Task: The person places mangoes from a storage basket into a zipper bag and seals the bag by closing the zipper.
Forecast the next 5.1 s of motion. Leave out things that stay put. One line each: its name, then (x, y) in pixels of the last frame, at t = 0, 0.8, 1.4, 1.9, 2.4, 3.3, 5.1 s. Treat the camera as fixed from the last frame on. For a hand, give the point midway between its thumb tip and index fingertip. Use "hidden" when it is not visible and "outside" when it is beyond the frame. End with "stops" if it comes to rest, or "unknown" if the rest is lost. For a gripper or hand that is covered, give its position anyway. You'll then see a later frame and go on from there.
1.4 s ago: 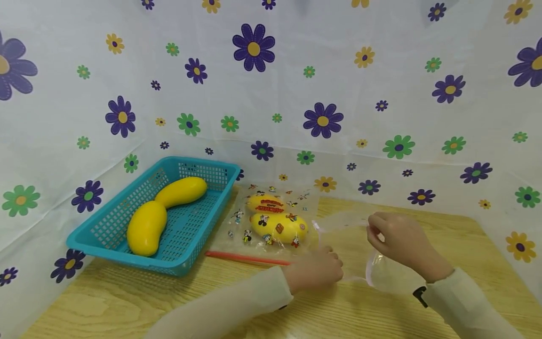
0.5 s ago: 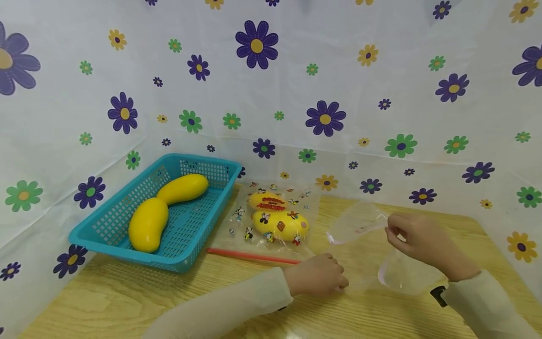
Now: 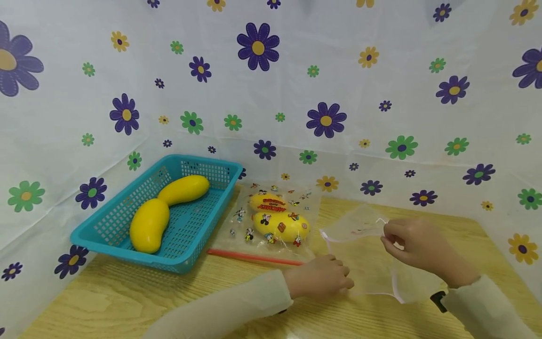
left hand: (333, 281) (315, 270) (279, 243) (236, 195) (201, 185) (170, 197) unknown
right hand: (371, 236) (380, 252) (378, 249) (376, 247) (376, 247) (374, 246) (363, 242)

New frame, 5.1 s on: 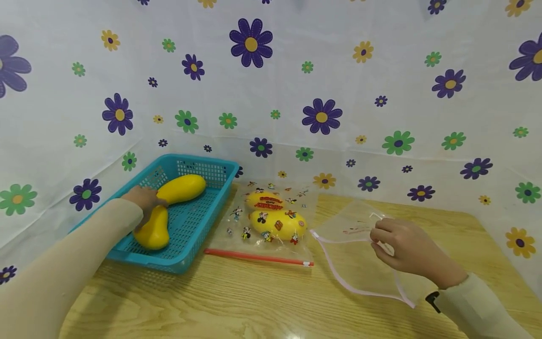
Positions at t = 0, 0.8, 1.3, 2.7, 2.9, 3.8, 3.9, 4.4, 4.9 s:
yellow mango: hidden (163, 220) (162, 220) (172, 214) (172, 214) stops

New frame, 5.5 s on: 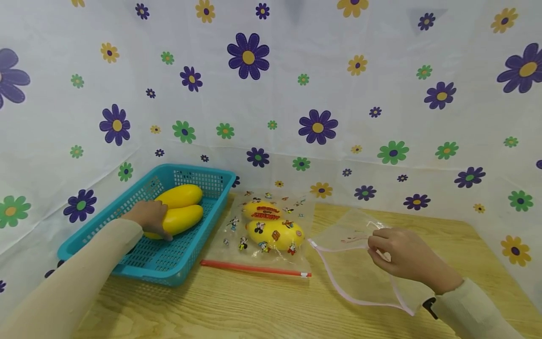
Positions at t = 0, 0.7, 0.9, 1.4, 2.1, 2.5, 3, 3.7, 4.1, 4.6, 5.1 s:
yellow mango: (173, 221) (174, 219) (175, 219) (175, 219) (175, 217) (172, 207) (175, 201) (194, 200) (220, 207) (256, 223) (281, 247)
left hand: (167, 226) (168, 225) (169, 224) (169, 222) (171, 217) (170, 207) (171, 203) (190, 201) (211, 208) (242, 225) (266, 246)

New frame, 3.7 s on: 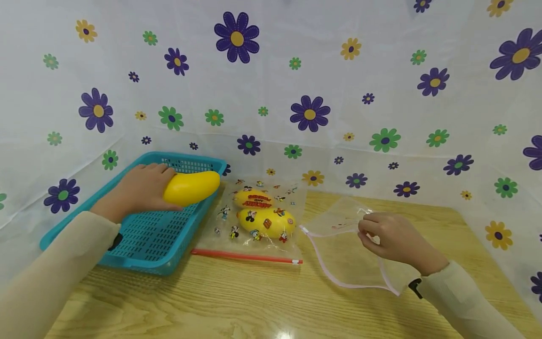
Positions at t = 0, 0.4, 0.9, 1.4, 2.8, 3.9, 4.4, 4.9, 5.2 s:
yellow mango: (183, 190) (210, 197) (246, 214) (273, 237) (328, 265) (339, 264) (346, 268) (348, 263) (348, 264)
left hand: (178, 191) (201, 199) (233, 215) (257, 236) (308, 258) (323, 258) (329, 258) stops

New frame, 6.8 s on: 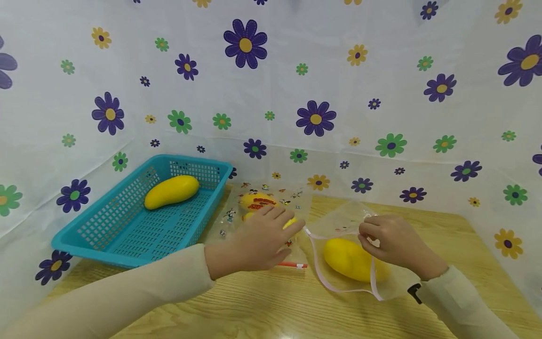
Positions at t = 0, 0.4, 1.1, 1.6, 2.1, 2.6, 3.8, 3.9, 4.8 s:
yellow mango: (172, 190) (172, 190) (172, 190) (172, 190) (172, 190) (179, 190) (177, 191) (177, 192) (186, 195)
left hand: (288, 232) (250, 185) (195, 166) (179, 166) (179, 173) (179, 180) (174, 189) (175, 190) (186, 195)
right hand: (347, 234) (348, 237) (351, 246) (354, 254) (361, 251) (363, 248) stops

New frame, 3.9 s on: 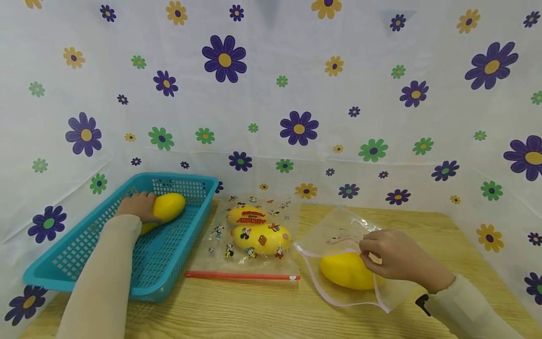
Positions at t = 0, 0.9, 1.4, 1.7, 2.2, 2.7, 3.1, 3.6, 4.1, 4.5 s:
yellow mango: (160, 210) (169, 213) (171, 213) (171, 212) (174, 213) (173, 211) (171, 205) (172, 201) stops
left hand: (159, 207) (171, 211) (170, 214) (171, 214) (175, 212) (172, 212) (170, 206) (173, 201) stops

